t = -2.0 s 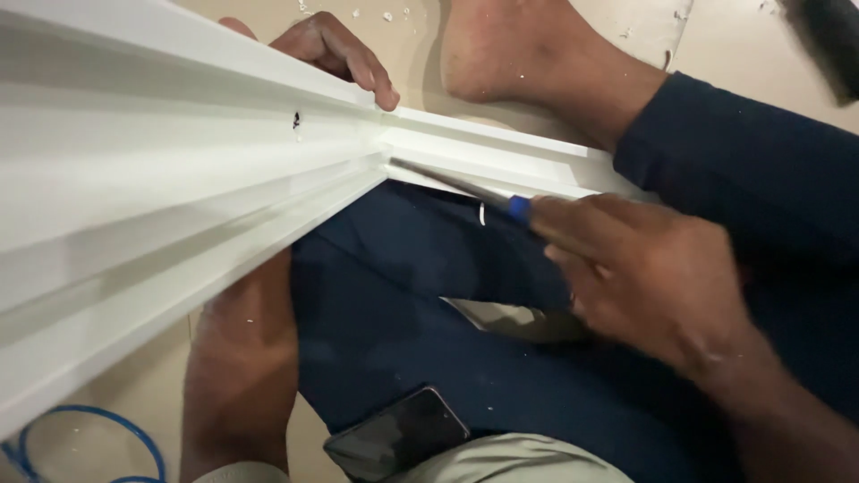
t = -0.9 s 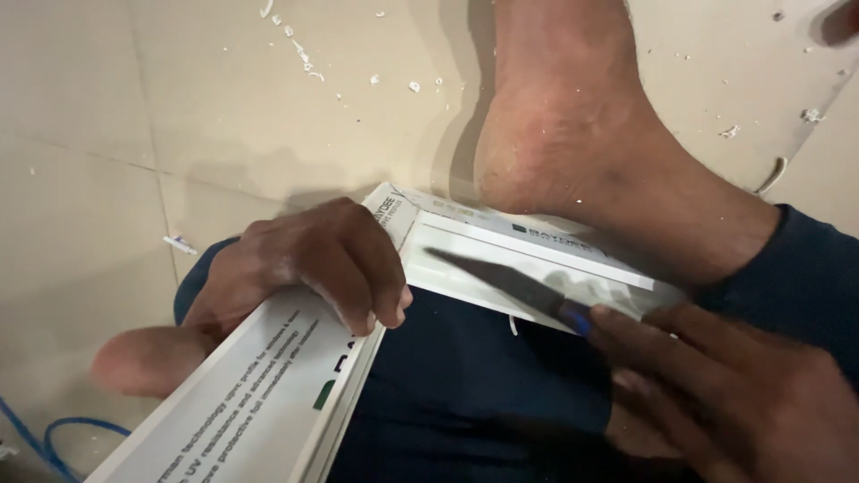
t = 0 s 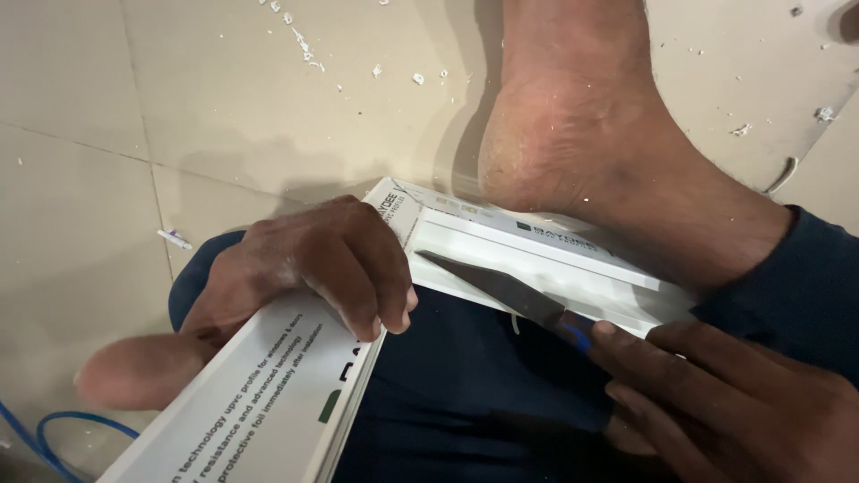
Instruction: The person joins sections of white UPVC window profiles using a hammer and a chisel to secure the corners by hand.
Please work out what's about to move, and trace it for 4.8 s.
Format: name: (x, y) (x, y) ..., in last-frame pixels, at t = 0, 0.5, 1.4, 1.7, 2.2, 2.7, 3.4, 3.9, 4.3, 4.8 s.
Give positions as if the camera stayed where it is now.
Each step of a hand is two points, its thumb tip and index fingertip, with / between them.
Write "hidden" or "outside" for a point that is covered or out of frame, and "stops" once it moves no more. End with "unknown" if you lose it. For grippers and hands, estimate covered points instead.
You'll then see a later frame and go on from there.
wooden-handled chisel knife with blue collar: (574, 330) (570, 334) (535, 309) (575, 316) (561, 313) (566, 315) (553, 310) (531, 314) (534, 318) (563, 336)
white UPVC window frame: (329, 346) (336, 352) (366, 408) (371, 438) (376, 407) (388, 387) hidden hidden hidden hidden
left hand: (47, 388)/(298, 278) (50, 368)/(363, 336) (69, 343)/(308, 307) (64, 341)/(286, 269) (44, 360)/(365, 334) (39, 357)/(369, 335) (89, 313)/(361, 313) (58, 303)/(306, 285) (59, 323)/(341, 314) (121, 322)/(329, 320)
right hand: (620, 393)/(606, 334) (610, 409)/(597, 346) (576, 375)/(560, 314) (613, 391)/(598, 321) (600, 386)/(584, 319) (603, 397)/(587, 322) (577, 357)/(563, 296) (584, 375)/(551, 313) (581, 367)/(551, 323) (597, 385)/(588, 336)

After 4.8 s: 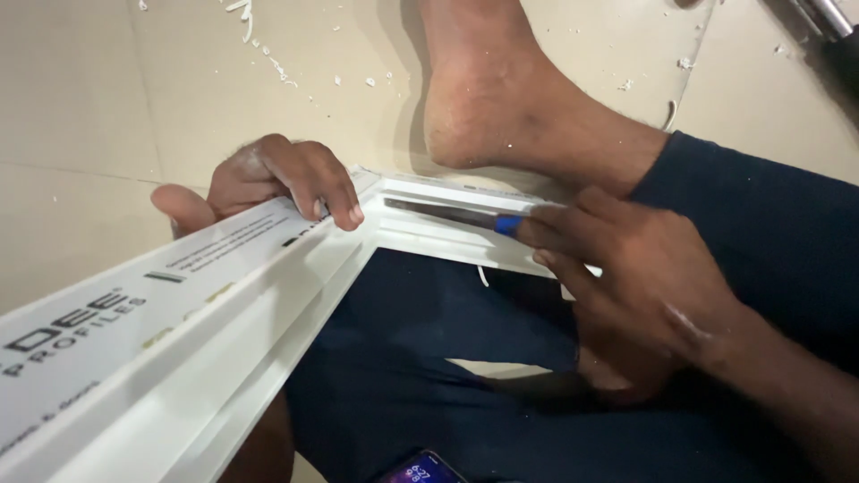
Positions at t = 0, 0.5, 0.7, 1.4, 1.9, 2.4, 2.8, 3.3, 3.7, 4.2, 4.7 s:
wooden-handled chisel knife with blue collar: (507, 225) (490, 216) (509, 217) (474, 228) (463, 237) (512, 228) (497, 231) stops
smartphone: (420, 470) (420, 470) (420, 470) (420, 470) (420, 470) (420, 470) (420, 470) (443, 473) (424, 365) (466, 267) (476, 262)
white UPVC window frame: (282, 268) (316, 192) (311, 174) (263, 182) (210, 300) (240, 326) (248, 278) stops
left hand: (143, 201)/(306, 221) (140, 164)/(318, 219) (144, 160)/(327, 211) (123, 170)/(327, 214) (134, 192)/(317, 220) (245, 223)/(307, 193) (241, 336)/(213, 297) outside (361, 416)/(374, 413) (386, 320)/(421, 279) (419, 319)/(440, 273)
right hand: (541, 258)/(528, 222) (516, 251)/(510, 211) (539, 252)/(530, 217) (521, 284)/(493, 225) (480, 266)/(483, 238) (534, 262)/(543, 228) (501, 359)/(479, 301) (443, 482)/(401, 435) (462, 455)/(431, 388) (486, 371)/(481, 300) (494, 357)/(491, 294)

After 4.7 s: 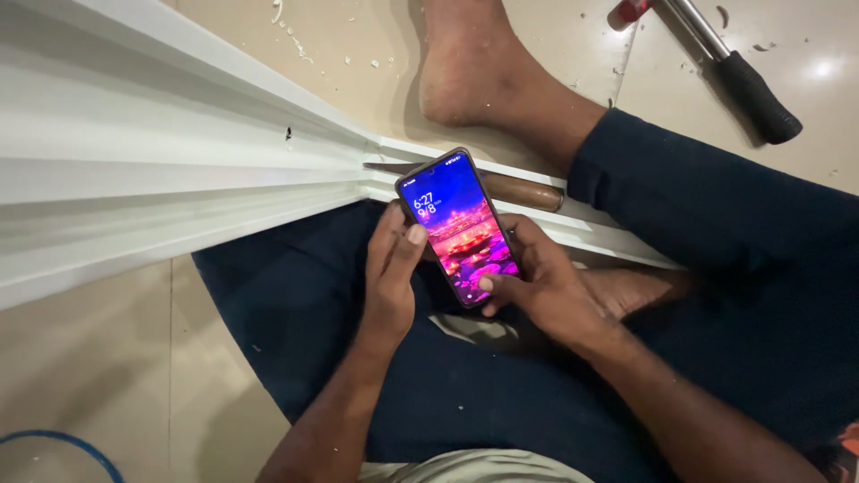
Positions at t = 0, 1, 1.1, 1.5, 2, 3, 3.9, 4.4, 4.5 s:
wooden-handled chisel knife with blue collar: (486, 184) (486, 184) (486, 184) (486, 184) (486, 184) (486, 184) (486, 184) (464, 167) (454, 179)
smartphone: (459, 228) (459, 225) (459, 225) (456, 222) (455, 224) (443, 243) (216, 326) (241, 345) (230, 354)
left hand: (417, 227)/(434, 197) (438, 232)/(442, 195) (438, 233)/(442, 195) (435, 237)/(439, 198) (434, 236)/(435, 199) (399, 215)/(418, 199) (284, 326)/(204, 296) (269, 341)/(211, 335) (263, 347)/(200, 340)
right hand: (479, 282)/(476, 231) (481, 293)/(479, 213) (484, 292)/(479, 214) (500, 284)/(479, 216) (500, 283)/(476, 219) (485, 301)/(465, 235) (520, 226)/(520, 164) (521, 216)/(527, 171) (513, 222)/(518, 180)

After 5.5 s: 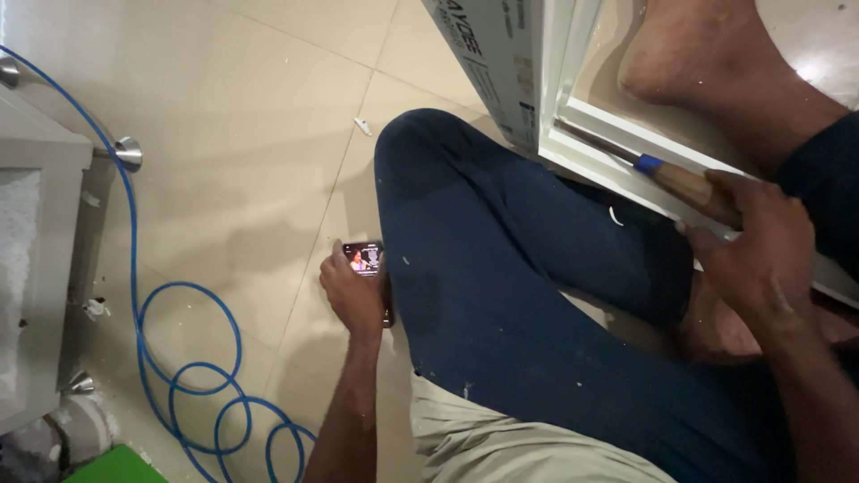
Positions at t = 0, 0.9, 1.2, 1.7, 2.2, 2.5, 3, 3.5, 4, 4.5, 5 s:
wooden-handled chisel knife with blue collar: (648, 165) (676, 164) (707, 146) outside outside outside outside outside outside outside outside
smartphone: (365, 278) (382, 290) (382, 290) hidden hidden hidden hidden hidden hidden hidden hidden
white UPVC window frame: (537, 87) (537, 87) (537, 87) (527, 46) (544, 31) (540, 48) (532, 44) (542, 36) (557, 25) (555, 34) (551, 51)
left hand: (384, 258)/(336, 241) (368, 242)/(309, 230) (331, 191)/(283, 166) outside/(591, 7) outside/(601, 6) outside/(599, 16) outside/(593, 18) outside/(600, 12) outside/(606, 15) outside/(600, 23) outside/(595, 25)
right hand: (687, 231)/(716, 182) (704, 212)/(699, 166) (706, 207)/(716, 155) (743, 178)/(719, 126) (761, 176)/(749, 124) (757, 185)/(744, 130) (741, 168)/(735, 120) (736, 169)/(735, 116) (740, 140)/(742, 91) (732, 105)/(731, 77) (724, 142)/(722, 103)

